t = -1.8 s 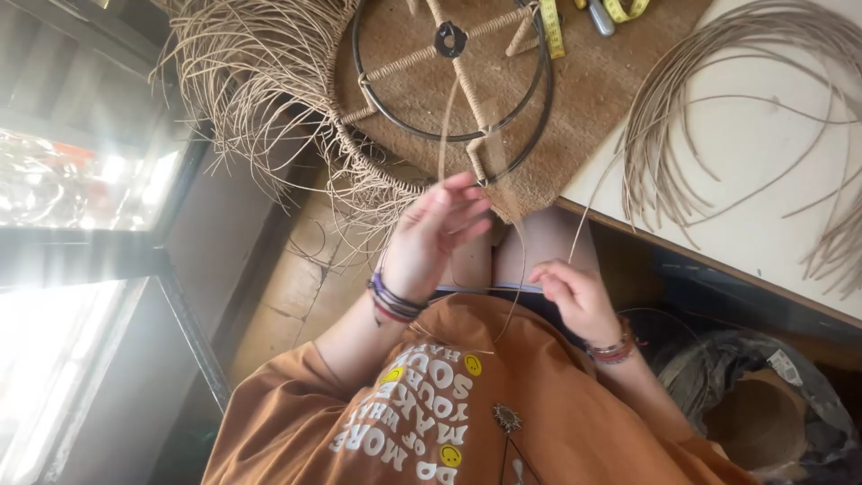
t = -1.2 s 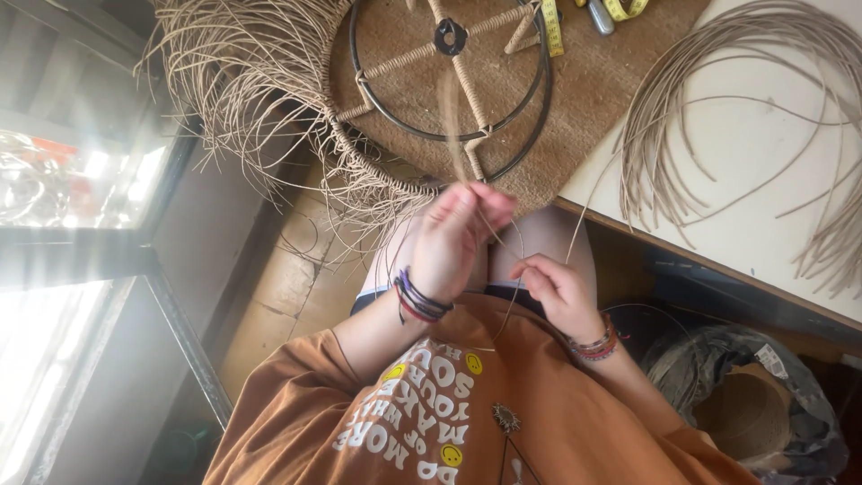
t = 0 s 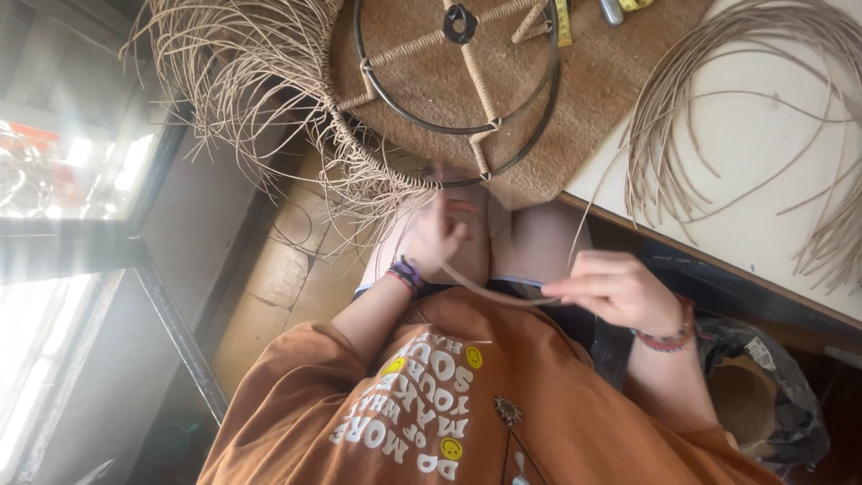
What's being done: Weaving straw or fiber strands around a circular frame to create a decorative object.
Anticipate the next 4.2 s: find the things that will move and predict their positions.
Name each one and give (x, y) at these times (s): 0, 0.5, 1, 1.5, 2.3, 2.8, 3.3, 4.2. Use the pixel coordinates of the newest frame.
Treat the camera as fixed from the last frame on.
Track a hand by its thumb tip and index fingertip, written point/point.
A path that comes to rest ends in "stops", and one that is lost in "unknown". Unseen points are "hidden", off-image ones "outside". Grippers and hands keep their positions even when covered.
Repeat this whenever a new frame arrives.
tan fiber strand: (492, 295) (498, 254) (476, 253) (495, 205) (488, 190) (477, 187) (463, 193) (456, 188)
left hand: (459, 231)/(452, 187) (466, 222)/(456, 177) (462, 214)/(460, 216) (490, 193)/(482, 197) (481, 247)/(462, 219) (483, 213)/(485, 201) (442, 251)/(456, 193) (375, 84)/(376, 125)
right hand: (562, 291)/(538, 290) (484, 178)/(473, 165) (491, 210)/(487, 185) (493, 218)/(498, 216) (513, 190)/(500, 193) (496, 200)/(486, 204) (481, 199)/(471, 200) (465, 212)/(478, 227)

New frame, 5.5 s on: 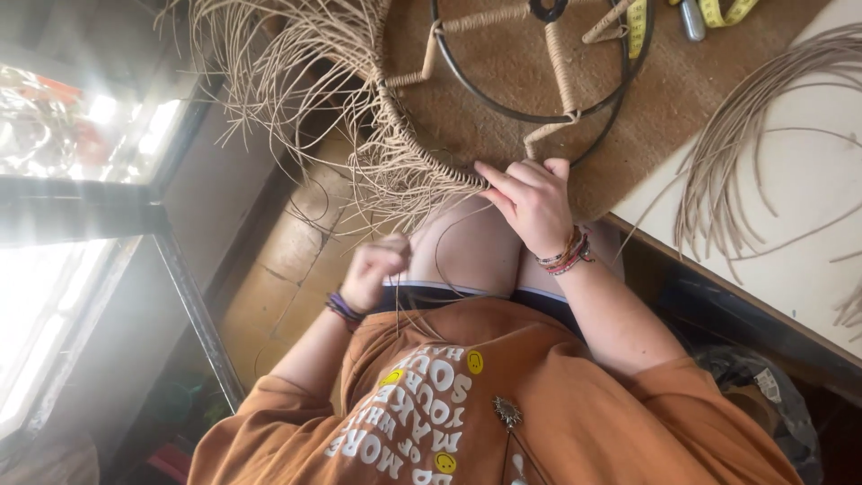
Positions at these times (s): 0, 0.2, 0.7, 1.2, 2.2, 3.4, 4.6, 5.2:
round metal lampshade frame with fiber fringe: (532, 30) (530, 18) (525, 32) (527, 40) (523, 34) (521, 44) (523, 37) (527, 50)
tan fiber strand: (438, 220) (397, 205) (432, 196) (451, 196) (435, 195) hidden hidden hidden
left hand: (398, 254)/(395, 279) (313, 214)/(324, 246) (436, 217)/(427, 201) (452, 203)/(440, 204) (423, 165)/(419, 170) (467, 188)/(443, 180) (411, 134)/(390, 117) (394, 237)/(347, 158)
right hand: (479, 191)/(476, 168) (466, 183)/(474, 147) (465, 192)/(466, 173) (480, 188)/(474, 178) (511, 184)/(514, 178) (488, 137)/(509, 170) (477, 141)/(505, 168) (492, 159)/(503, 145)

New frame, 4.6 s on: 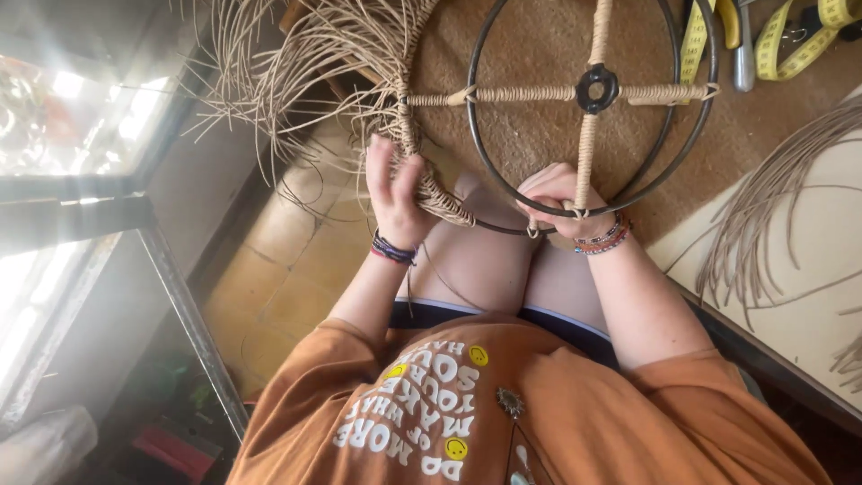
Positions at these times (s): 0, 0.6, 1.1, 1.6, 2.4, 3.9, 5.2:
left hand: (439, 170)/(421, 156) (405, 264)/(359, 177) (461, 252)/(451, 223) (464, 240)/(451, 246) (470, 250)/(457, 242) (457, 245)/(460, 274) (446, 262)/(444, 258)
right hand: (519, 200)/(542, 225) (530, 214)/(543, 201) (482, 236)/(477, 223) (477, 236)/(479, 223) (480, 236)/(490, 232) (481, 238)/(483, 232) (508, 270)/(510, 247)

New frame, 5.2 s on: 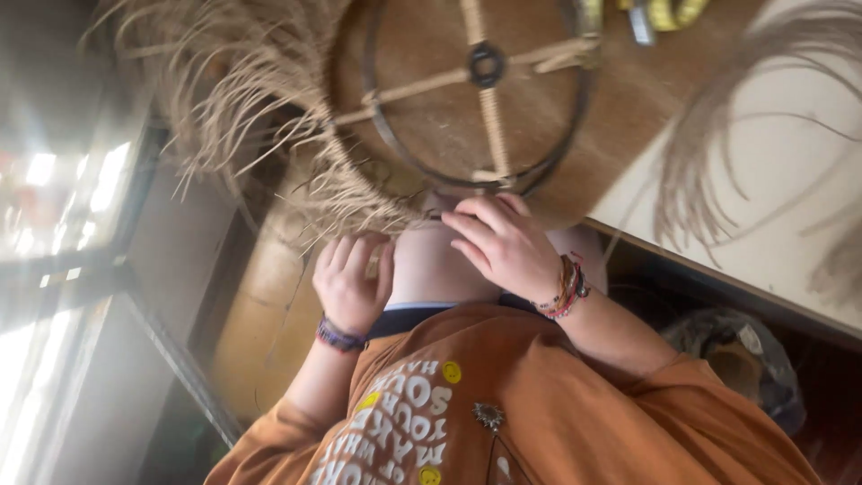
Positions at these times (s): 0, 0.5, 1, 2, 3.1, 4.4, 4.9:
tan fiber strand: hidden hidden hidden (707, 307) (612, 283) (482, 305) (490, 238)
left hand: (391, 244)/(388, 241) (623, 229)/(628, 236) (676, 194)/(688, 205) (561, 215)/(581, 213) (568, 153)/(579, 153) (453, 222)/(450, 225) (474, 221)/(469, 223)
right hand: (450, 239)/(447, 218) (738, 173)/(731, 159) (705, 124)/(694, 122) (694, 315)/(672, 315) (622, 326)/(609, 341) (480, 244)/(499, 196) (483, 247)/(488, 247)

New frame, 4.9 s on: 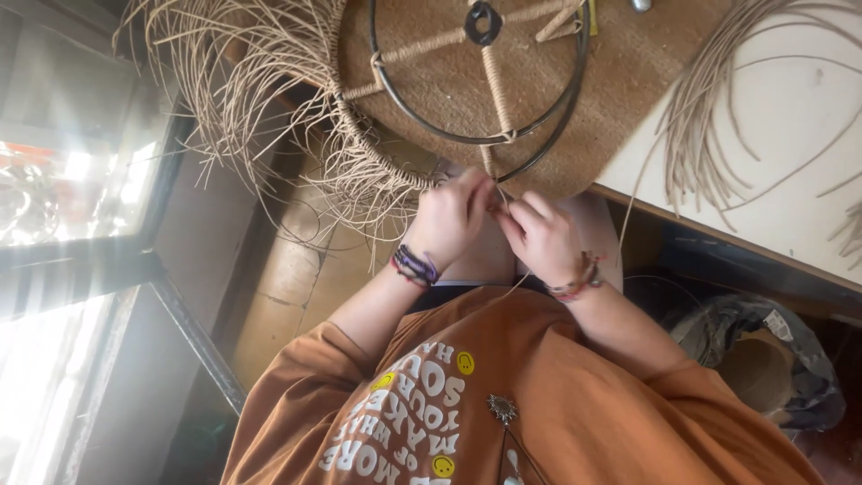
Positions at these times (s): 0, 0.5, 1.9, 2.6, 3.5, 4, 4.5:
tan fiber strand: (506, 206) (495, 200) (472, 187) (454, 221) (450, 207) hidden hidden
tan fiber strand: hidden hidden hidden hidden hidden (675, 141) (660, 274)
left hand: (491, 188)/(486, 192) (430, 203)/(452, 167) (382, 89)/(393, 132) (465, 269)/(455, 294) (452, 259)/(459, 238) (605, 211)/(622, 209) (553, 179)/(575, 194)
right hand: (500, 217)/(505, 217) (497, 204)/(488, 201) (482, 215)/(490, 231) (459, 194)/(459, 174) (582, 172)/(576, 160) (663, 164)/(647, 164) (676, 253)/(655, 257)

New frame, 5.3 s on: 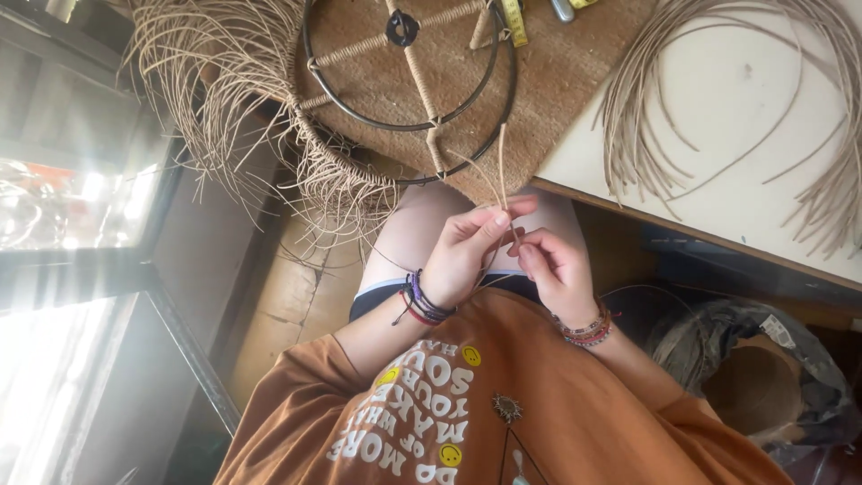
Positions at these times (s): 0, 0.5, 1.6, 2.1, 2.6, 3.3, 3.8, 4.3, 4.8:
tan fiber strand: (512, 236) (493, 230) (459, 258) (460, 266) (451, 189) (427, 202) (414, 192) (424, 195) (416, 190)
left hand: (511, 214)/(529, 212) (391, 140)/(413, 153) (426, 217)/(408, 173) (432, 208)/(428, 206) (437, 176)/(433, 176) (397, 231)/(397, 196) (380, 180)/(405, 207) (328, 122)/(343, 154) (330, 138)/(356, 172)
right hand: (525, 243)/(512, 253) (562, 248)/(543, 253) (429, 173)/(428, 170) (464, 211)/(455, 207) (447, 194)/(448, 172) (444, 202)/(433, 203) (434, 210)/(430, 202) (438, 210)/(454, 223) (434, 219)/(439, 230)

